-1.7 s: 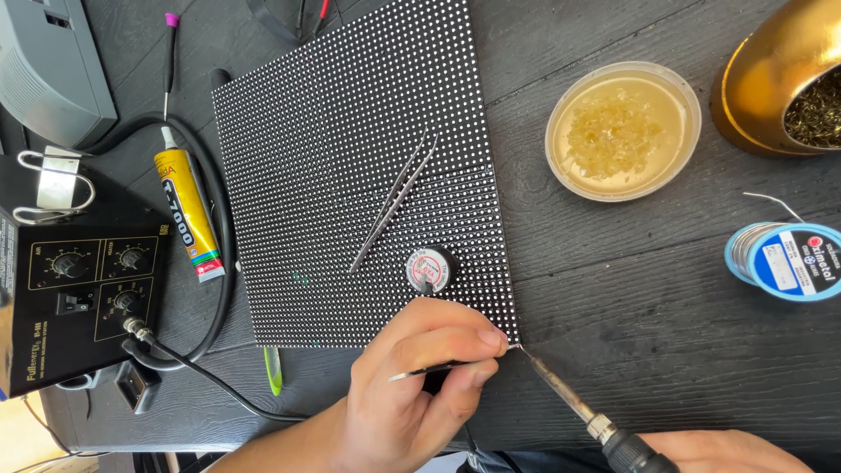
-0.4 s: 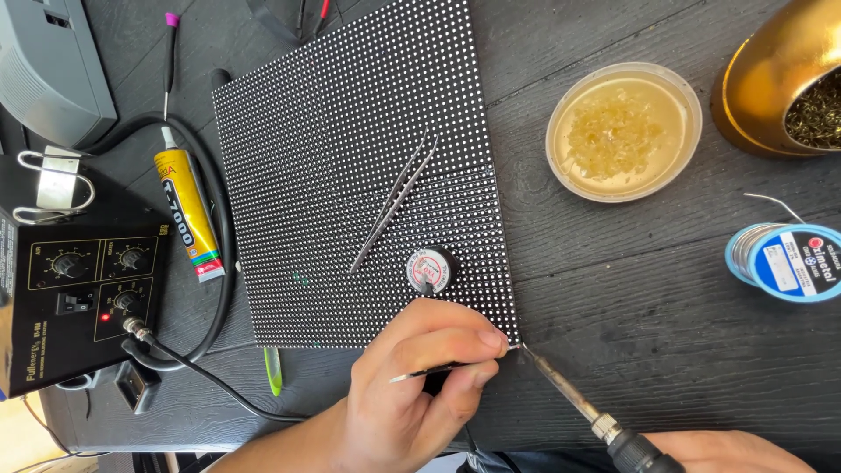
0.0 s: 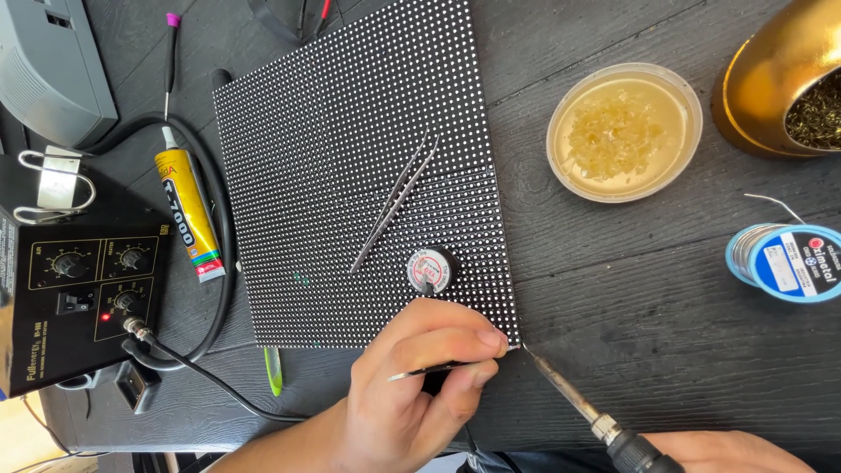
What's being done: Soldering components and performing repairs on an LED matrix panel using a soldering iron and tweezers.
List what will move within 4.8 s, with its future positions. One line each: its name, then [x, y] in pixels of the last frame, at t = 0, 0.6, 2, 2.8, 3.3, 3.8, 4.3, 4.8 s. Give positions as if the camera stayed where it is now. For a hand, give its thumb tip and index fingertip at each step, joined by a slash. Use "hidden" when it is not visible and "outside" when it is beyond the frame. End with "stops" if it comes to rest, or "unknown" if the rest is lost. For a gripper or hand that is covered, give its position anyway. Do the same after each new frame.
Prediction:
soldering iron: hidden [608, 434] [621, 434] [638, 420] outside hidden hidden hidden
black tweezers: [444, 365] [442, 364] [443, 365] [435, 369] outside hidden hidden outside
blue solder wire spool: [786, 260] [786, 260] [786, 260] [786, 260] [786, 260] [786, 260] [786, 260] [622, 353]
left hand: [479, 363]/[460, 346] [474, 362]/[455, 348] [473, 361]/[424, 361] [470, 381]/[465, 349] outside unknown

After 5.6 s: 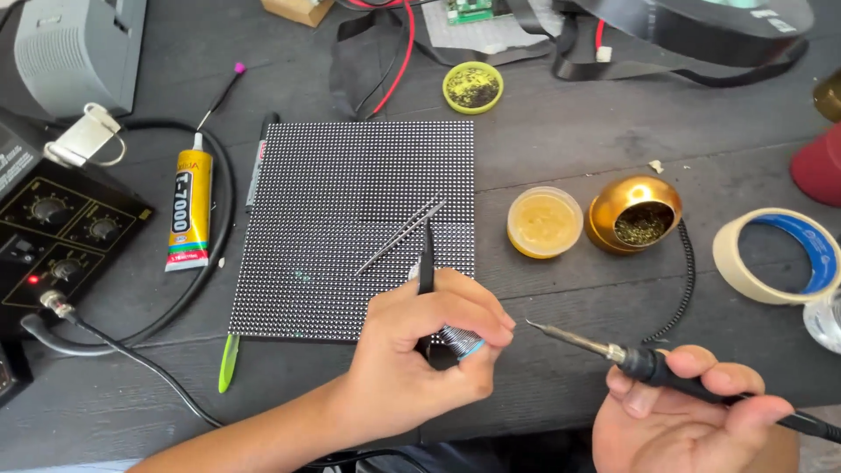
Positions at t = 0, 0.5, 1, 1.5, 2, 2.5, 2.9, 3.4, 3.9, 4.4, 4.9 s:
soldering iron: [631, 360] [628, 358] [629, 359] [628, 359] [629, 359] [629, 358] [628, 358] [629, 359] [615, 373] [701, 260] [707, 312]
black tweezers: [426, 279] [416, 267] [417, 269] [417, 269] [418, 270] [415, 271] [418, 271] [413, 269] [410, 259] [428, 264] [413, 263]
left hand: [504, 344]/[503, 340] [498, 345]/[472, 349] [497, 346]/[468, 353] [497, 349]/[468, 356] [497, 349]/[468, 356] [495, 349]/[465, 353] [497, 351]/[468, 353] [494, 346]/[467, 348] [492, 333]/[467, 330] [505, 336]/[486, 334] [488, 335]/[464, 334]
right hand: [773, 411]/[713, 384] [754, 385]/[704, 366] [754, 379]/[702, 367] [752, 380]/[701, 366] [752, 381]/[701, 365] [753, 381]/[702, 365] [755, 381]/[703, 365] [753, 381]/[703, 365] [751, 434]/[694, 420] [813, 301]/[742, 282] outside/[784, 361]

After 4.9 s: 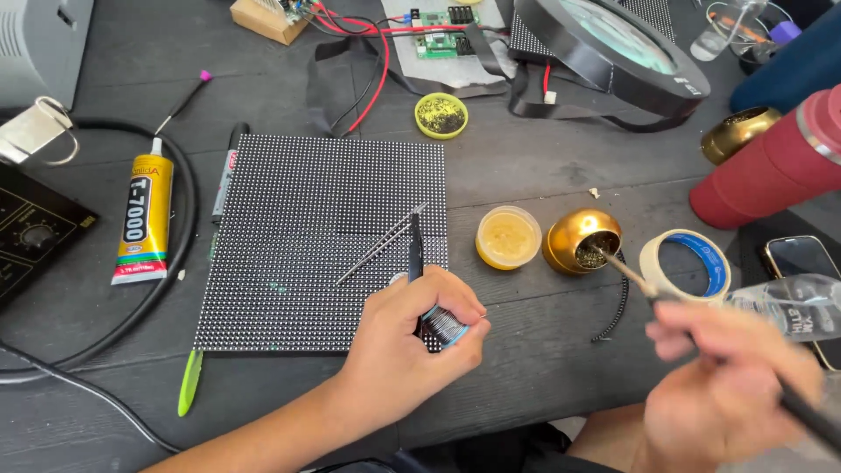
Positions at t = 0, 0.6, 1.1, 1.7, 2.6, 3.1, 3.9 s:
soldering iron: [657, 298] [592, 355] [592, 356] [591, 358] [592, 357] [592, 357] [577, 379]
black tweezers: [417, 263] [422, 264] [425, 263] [422, 265] [420, 264] [410, 239] [451, 271]
blue solder wire spool: [445, 325] [451, 329] [452, 327] [448, 327] [445, 329] [451, 285] [536, 282]
left hand: [483, 327]/[467, 325] [496, 333]/[477, 334] [495, 332]/[475, 332] [491, 332]/[471, 332] [489, 334]/[468, 332] [468, 291]/[470, 277] [503, 326]/[522, 292]
right hand: [758, 366]/[712, 333] [692, 376]/[656, 371] [691, 374]/[654, 370] [688, 371]/[652, 372] [687, 372]/[651, 374] [707, 402]/[662, 384] [641, 443]/[636, 432]

